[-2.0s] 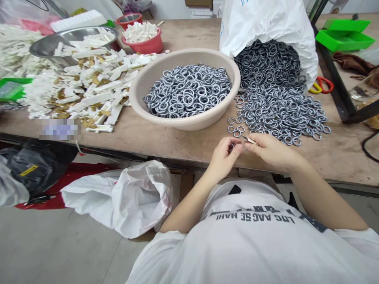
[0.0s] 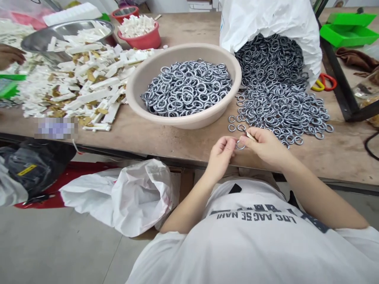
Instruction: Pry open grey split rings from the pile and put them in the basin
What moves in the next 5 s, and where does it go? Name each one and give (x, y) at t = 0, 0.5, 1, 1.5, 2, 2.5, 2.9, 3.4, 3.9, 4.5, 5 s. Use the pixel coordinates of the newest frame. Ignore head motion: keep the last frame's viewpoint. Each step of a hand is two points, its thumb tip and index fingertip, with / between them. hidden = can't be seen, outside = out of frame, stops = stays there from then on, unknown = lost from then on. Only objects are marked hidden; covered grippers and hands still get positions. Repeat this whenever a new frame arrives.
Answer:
small blade tool with cream handle: (249, 135) (246, 144) (242, 149) (231, 143) (237, 131) (243, 128) (241, 127) (251, 137) (239, 149) (242, 141) (245, 134)
bunch of grey split rings: (240, 154) (237, 148) (237, 152) (221, 150) (232, 156) (221, 152) (217, 143) (237, 155) (236, 153) (226, 156) (225, 152)
grey split ring: (240, 144) (240, 144) (240, 145) (221, 142) (232, 151) hidden hidden hidden hidden hidden hidden
grey split ring: (232, 128) (232, 128) (232, 128) (232, 128) (232, 128) (232, 128) (232, 128) (232, 128) (232, 128) (232, 128) (232, 136)
left hand: (233, 139)/(236, 144) (239, 137)/(236, 153) (237, 139)/(235, 156) (220, 135)/(223, 154) (231, 143)/(229, 162) (223, 138)/(226, 141) (227, 136)/(226, 138) (237, 136)/(238, 152) (237, 136)/(236, 153) (226, 141)/(228, 158) (223, 135)/(229, 141)
right hand: (240, 137)/(247, 144) (243, 146)/(246, 150) (238, 153)/(250, 157) (233, 142)/(239, 147) (237, 135)/(242, 139) (243, 131)/(247, 126) (238, 131)/(243, 131) (240, 139)/(240, 138) (239, 151)/(246, 154) (239, 126)/(245, 132) (235, 135)/(237, 138)

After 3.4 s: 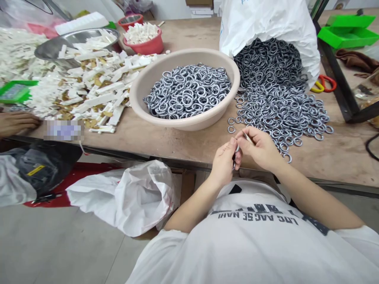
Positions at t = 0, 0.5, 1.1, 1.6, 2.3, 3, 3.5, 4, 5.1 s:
small blade tool with cream handle: (248, 139) (237, 150) (240, 142) (243, 136) (239, 149) (243, 135) (228, 125) (247, 146) (235, 152)
bunch of grey split rings: (235, 156) (234, 154) (225, 157) (224, 153) (234, 154) (230, 154) (212, 152) (233, 156) (230, 157)
grey split ring: (232, 129) (232, 129) (232, 129) (230, 137) (236, 144) (232, 147) hidden hidden hidden
grey split ring: (232, 121) (232, 121) (232, 121) (232, 121) (232, 121) (232, 121) (234, 131) (237, 144) (233, 146)
left hand: (234, 138)/(237, 153) (235, 138)/(235, 154) (224, 143)/(226, 159) (221, 136)/(228, 142) (234, 137)/(236, 151) (232, 144)/(234, 155) (211, 141)/(216, 139) (231, 138)/(236, 146) (231, 138)/(232, 151)
right hand: (237, 140)/(238, 140) (236, 153)/(244, 155) (237, 128)/(244, 134) (233, 136)/(236, 140) (239, 154)/(247, 157) (237, 141)/(242, 144) (230, 125)/(234, 125) (234, 149)/(239, 144) (233, 156)/(240, 160)

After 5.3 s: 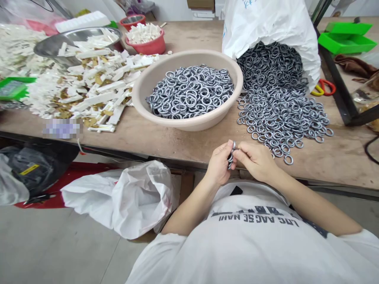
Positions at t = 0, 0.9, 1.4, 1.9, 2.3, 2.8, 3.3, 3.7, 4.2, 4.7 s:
small blade tool with cream handle: (236, 149) (252, 148) (251, 139) (251, 126) (250, 118) (247, 139) (248, 139) (242, 152) (256, 130) (248, 146)
left hand: (237, 144)/(236, 157) (239, 140)/(243, 150) (239, 142)/(241, 154) (240, 144)/(240, 155) (238, 148)/(242, 154) (230, 137)/(235, 144) (235, 141)/(238, 154) (237, 143)/(238, 154) (234, 148)/(236, 157) (232, 140)/(237, 150)
right hand: (240, 143)/(245, 152) (241, 153)/(242, 150) (244, 145)/(245, 149) (241, 155)/(247, 161) (242, 122)/(251, 123) (236, 139)/(240, 143) (243, 146)/(243, 148) (241, 156)/(248, 161) (248, 133)/(257, 135) (243, 146)/(242, 143)

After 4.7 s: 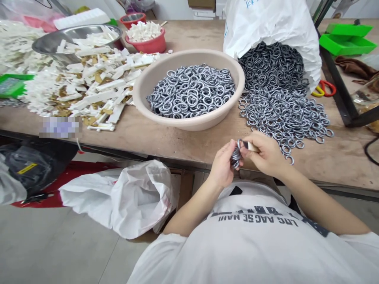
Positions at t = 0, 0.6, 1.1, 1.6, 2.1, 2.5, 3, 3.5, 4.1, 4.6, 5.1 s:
small blade tool with cream handle: (249, 146) (246, 153) (246, 159) (246, 160) (251, 127) (260, 120) (263, 146) (254, 136) (247, 155) (244, 123) (256, 136)
bunch of grey split rings: (236, 156) (234, 157) (235, 161) (235, 162) (228, 158) (225, 152) (241, 157) (243, 161) (240, 160) (229, 158) (238, 153)
left hand: (233, 140)/(239, 150) (238, 144)/(236, 149) (242, 149)/(240, 154) (243, 153)/(242, 158) (231, 144)/(235, 149) (228, 141)/(232, 141) (244, 142)/(243, 151) (243, 144)/(243, 157) (241, 143)/(241, 156) (227, 138)/(228, 155) (237, 135)/(240, 142)
right hand: (244, 146)/(243, 143) (249, 152)/(250, 159) (247, 157)/(247, 166) (246, 153)/(254, 162) (251, 129)/(256, 126) (251, 124)/(256, 130) (248, 148)/(246, 143) (249, 143)/(249, 147) (247, 159)/(249, 166) (241, 126)/(248, 122) (247, 133)/(247, 139)

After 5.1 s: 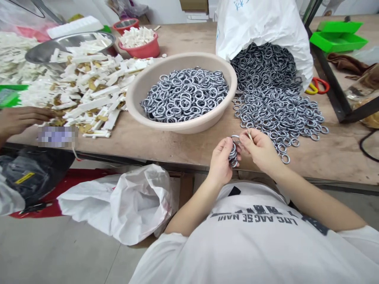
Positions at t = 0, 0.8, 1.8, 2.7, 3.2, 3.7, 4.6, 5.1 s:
small blade tool with cream handle: (250, 136) (250, 141) (249, 123) (262, 105) (267, 114) (255, 135) (251, 139) (245, 152)
bunch of grey split rings: (233, 155) (231, 155) (190, 79) hidden hidden hidden hidden hidden
small bunch of grey split rings: hidden hidden hidden hidden hidden (243, 139) (241, 148) (242, 150)
left hand: (231, 137)/(235, 143) (243, 155)/(239, 158) (188, 66)/(194, 77) (245, 125)/(243, 111) (235, 134)/(240, 124) (247, 145)/(243, 132) (239, 142)/(240, 157) (241, 143)/(239, 159)
right hand: (240, 135)/(241, 140) (240, 147)/(241, 146) (245, 127)/(252, 124) (256, 109)/(259, 106) (264, 117)/(261, 104) (245, 138)/(250, 144) (246, 144)/(249, 149) (243, 157)/(253, 162)

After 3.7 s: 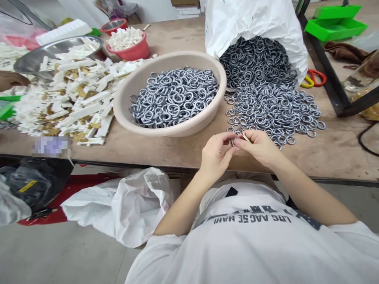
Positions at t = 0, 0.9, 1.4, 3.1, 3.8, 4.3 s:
small blade tool with cream handle: (245, 137) (240, 143) (235, 156) hidden (243, 137) (230, 156)
small bunch of grey split rings: (233, 142) (230, 152) (231, 154) (229, 151) (234, 160) (227, 155)
left hand: (237, 148)/(233, 135) (227, 146)/(230, 160) (229, 148)/(230, 162) (229, 145)/(230, 155) (231, 152)/(231, 164) (225, 147)/(226, 158)
right hand: (234, 141)/(241, 147) (234, 148)/(240, 152) (232, 161)/(244, 165) unknown

